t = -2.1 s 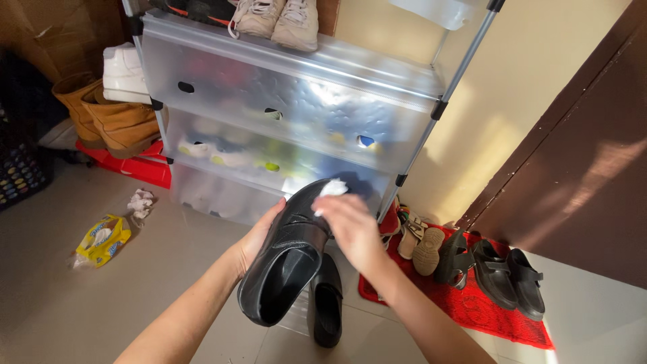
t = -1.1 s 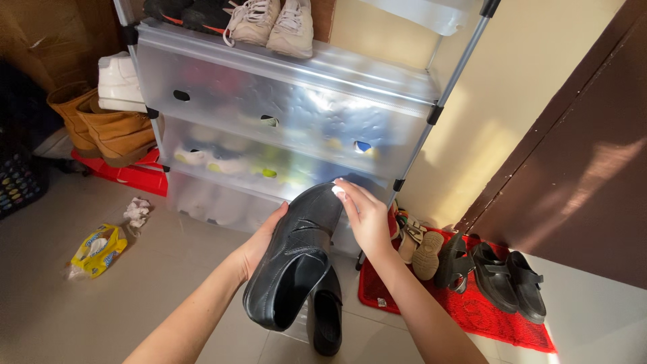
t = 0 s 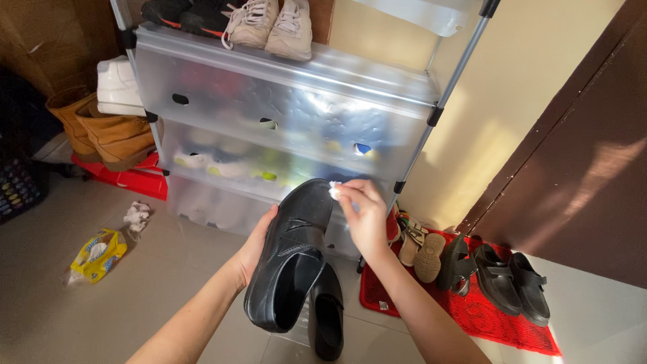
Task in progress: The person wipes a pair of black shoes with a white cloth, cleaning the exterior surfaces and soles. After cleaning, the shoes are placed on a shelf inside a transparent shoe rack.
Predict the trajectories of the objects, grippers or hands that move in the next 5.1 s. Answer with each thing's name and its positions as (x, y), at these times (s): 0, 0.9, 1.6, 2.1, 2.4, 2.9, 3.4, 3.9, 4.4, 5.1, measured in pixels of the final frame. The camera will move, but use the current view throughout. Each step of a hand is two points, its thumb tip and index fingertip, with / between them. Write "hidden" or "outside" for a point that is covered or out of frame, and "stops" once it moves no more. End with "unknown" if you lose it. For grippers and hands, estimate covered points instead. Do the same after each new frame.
black leather strap shoe: (291, 255) (281, 253) (269, 240) (273, 230) (267, 226) (266, 222) (267, 222) (260, 211) (280, 214) (285, 216)
small white wiping cloth: (335, 191) (331, 183) (319, 187) (295, 209) (302, 204) (298, 194) (310, 204) (314, 239) (322, 240) (282, 277)
left hand: (275, 206)/(306, 227) (288, 228)/(317, 241) (266, 217)/(303, 222) (278, 209)/(294, 207) (275, 211)/(296, 213) (271, 208)/(292, 210) (253, 201)/(287, 203) (215, 201)/(269, 187) (238, 183)/(282, 183) (253, 178)/(291, 194)
right hand: (339, 194)/(334, 184) (333, 184)/(331, 175) (325, 194)/(323, 186) (298, 225)/(293, 216) (308, 210)/(301, 198) (304, 213)/(297, 199) (314, 213)/(312, 206) (324, 239)/(326, 236) (334, 242)/(331, 236) (294, 299)/(286, 291)

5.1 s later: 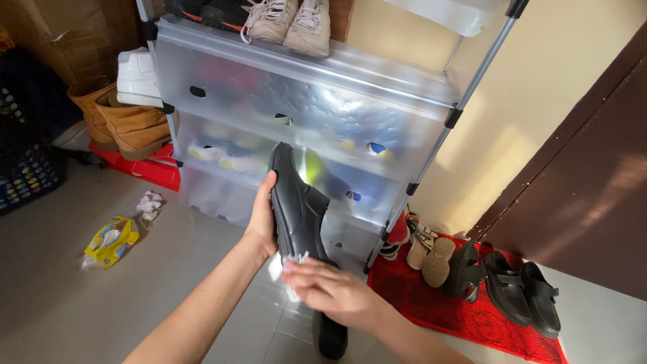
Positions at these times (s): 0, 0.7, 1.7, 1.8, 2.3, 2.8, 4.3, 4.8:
black leather strap shoe: (298, 212) (302, 224) (291, 221) (291, 225) (288, 225) (283, 220) (288, 220) (294, 237)
small white wiping cloth: (293, 273) (310, 254) (299, 282) (306, 246) (302, 279) (289, 274) (318, 218) (337, 202)
left hand: (269, 172)/(305, 191) (281, 181)/(312, 200) (266, 181)/(299, 200) (275, 185)/(303, 206) (263, 185)/(296, 205) (251, 182)/(288, 197) (281, 193)/(307, 194) (279, 193)/(321, 215)
right hand: (304, 296)/(296, 287) (320, 275)/(300, 266) (316, 298)/(292, 283) (318, 254)/(301, 240) (315, 290)/(297, 287) (302, 305)/(285, 298) (329, 229)/(317, 220) (347, 212)/(330, 201)

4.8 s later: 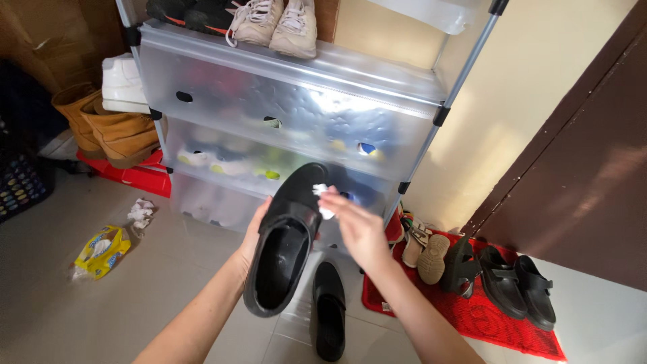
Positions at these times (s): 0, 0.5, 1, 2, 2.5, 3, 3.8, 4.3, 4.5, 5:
black leather strap shoe: (285, 238) (286, 253) (287, 257) (304, 279) (296, 308) (297, 313) (295, 293) (287, 251) (282, 223) (283, 176)
black leather strap shoe: (328, 310) (328, 310) (328, 310) (328, 310) (328, 310) (328, 310) (329, 293) (324, 256) (329, 222) (341, 185)
small white wiping cloth: (323, 200) (328, 202) (327, 193) (359, 258) (361, 303) (363, 308) (363, 308) (363, 308) hidden hidden
left hand: (269, 194)/(312, 215) (275, 203)/(303, 219) (276, 209)/(307, 226) (284, 250)/(311, 265) (279, 283)/(292, 296) (283, 289)/(280, 294) (285, 302)/(283, 293) (272, 260)/(261, 236) (267, 239)/(254, 213) (263, 208)/(247, 168)
right hand: (337, 210)/(320, 200) (345, 212)/(325, 202) (343, 201)/(330, 188) (367, 257)/(368, 249) (366, 304)/(367, 304) (358, 297)/(358, 287) (341, 317)/(345, 301) (331, 281)/(334, 265) (333, 253)/(348, 229) (350, 226)/(361, 192)

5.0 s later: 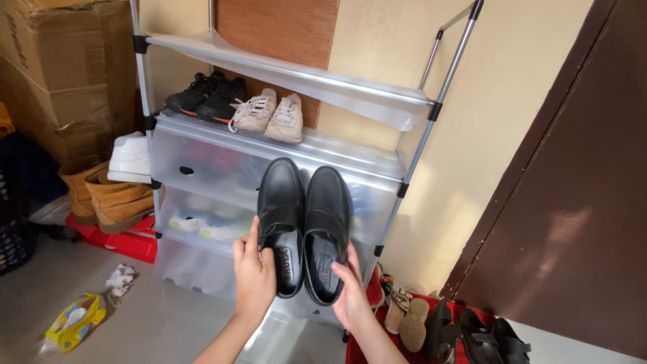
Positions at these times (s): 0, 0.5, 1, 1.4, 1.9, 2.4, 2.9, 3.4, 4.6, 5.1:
black leather strap shoe: (281, 224) (295, 231) (299, 214) (307, 191) (345, 217) (352, 228) (351, 240) (357, 220) (363, 166) (359, 157)
black leather strap shoe: (327, 233) (335, 249) (339, 249) (331, 240) (300, 247) (298, 236) (299, 238) (307, 214) (323, 149) (322, 145)
left hand: (264, 251)/(253, 219) (270, 249)/(268, 218) (323, 274)/(292, 238) (300, 242)/(294, 230) (291, 207)/(298, 199) (312, 194)/(324, 191) (318, 201)/(326, 153) (294, 179)/(300, 189) (331, 152)/(309, 140) (335, 174)/(326, 155)
right hand: (334, 266)/(343, 239) (362, 253)/(320, 252) (365, 248)/(326, 243) (366, 244)/(334, 236) (384, 223)/(373, 212) (351, 238)/(313, 224) (377, 243)/(337, 223) (377, 217)/(345, 192) (375, 153)/(382, 164) (363, 175)/(374, 167)

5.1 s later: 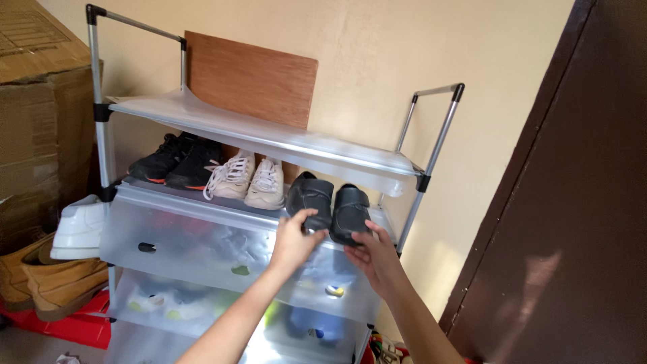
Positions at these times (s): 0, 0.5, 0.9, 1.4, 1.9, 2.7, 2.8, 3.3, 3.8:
black leather strap shoe: (350, 214) (345, 208) (346, 200) (345, 189) (338, 194) (340, 193) (340, 194) stops
black leather strap shoe: (308, 202) (310, 202) (310, 196) (311, 185) (305, 185) (306, 186) (306, 186) (304, 188) (300, 188)
left hand: (326, 235)/(314, 213) (316, 226)/(307, 206) (321, 224)/(309, 200) (315, 213)/(308, 190) (301, 203)/(291, 178) (278, 204)/(274, 179) (279, 203)/(274, 179) (308, 211)/(312, 188) (304, 210)/(308, 191)
right hand: (357, 236)/(365, 222) (353, 224)/(360, 214) (329, 220)/(346, 203) (327, 212)/(342, 191) (320, 219)/(335, 195) (321, 217)/(336, 196) (322, 218)/(338, 196) (328, 214)/(342, 198) (322, 215)/(336, 199)

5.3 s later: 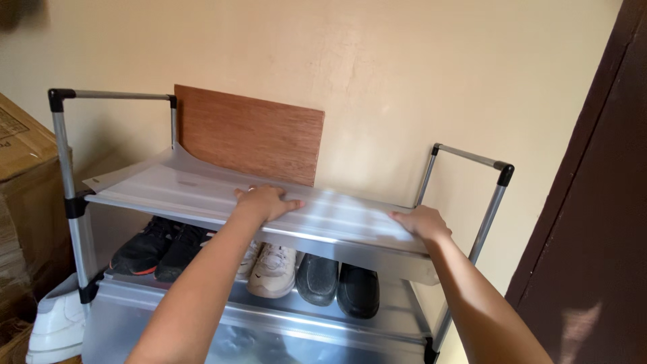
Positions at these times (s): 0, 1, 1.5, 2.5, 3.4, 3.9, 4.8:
translucent plastic shoe rack flap: (268, 207) (266, 213) (281, 200) (272, 328) (274, 309) (264, 296) (258, 299)
left hand: (305, 205)/(284, 192) (308, 210)/(289, 189) (292, 198)/(295, 137) (266, 338)/(243, 283) (265, 290)/(201, 245) (294, 262)/(295, 230) (308, 246)/(297, 226)
right hand: (389, 215)/(413, 223) (347, 219)/(354, 209) (375, 171)/(377, 165) (349, 354)/(347, 314) (343, 311)/(345, 276) (388, 246)/(406, 229) (388, 257)/(383, 222)

